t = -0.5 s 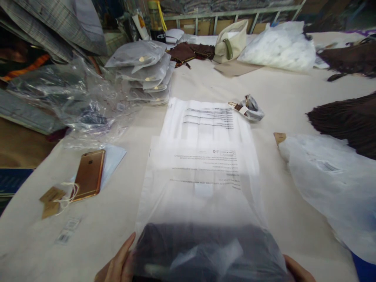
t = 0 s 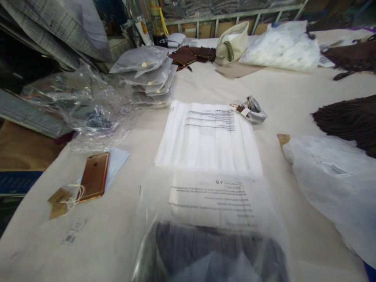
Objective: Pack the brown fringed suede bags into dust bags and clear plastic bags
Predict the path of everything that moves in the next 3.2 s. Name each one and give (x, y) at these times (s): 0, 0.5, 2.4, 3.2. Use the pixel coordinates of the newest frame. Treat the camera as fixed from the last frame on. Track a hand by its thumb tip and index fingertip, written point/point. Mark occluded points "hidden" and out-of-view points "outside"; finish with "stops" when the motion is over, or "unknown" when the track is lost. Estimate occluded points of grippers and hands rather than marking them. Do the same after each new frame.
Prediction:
frosted plastic bag with printed text: hidden (206, 207) (210, 211) (205, 218)
brown fringed suede bag: (210, 257) (210, 257) (203, 247) (197, 251)

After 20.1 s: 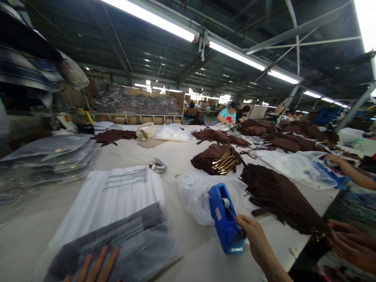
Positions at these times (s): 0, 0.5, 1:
right hand: (236, 216)/(238, 227) (243, 249)/(239, 254) (159, 265)/(168, 276)

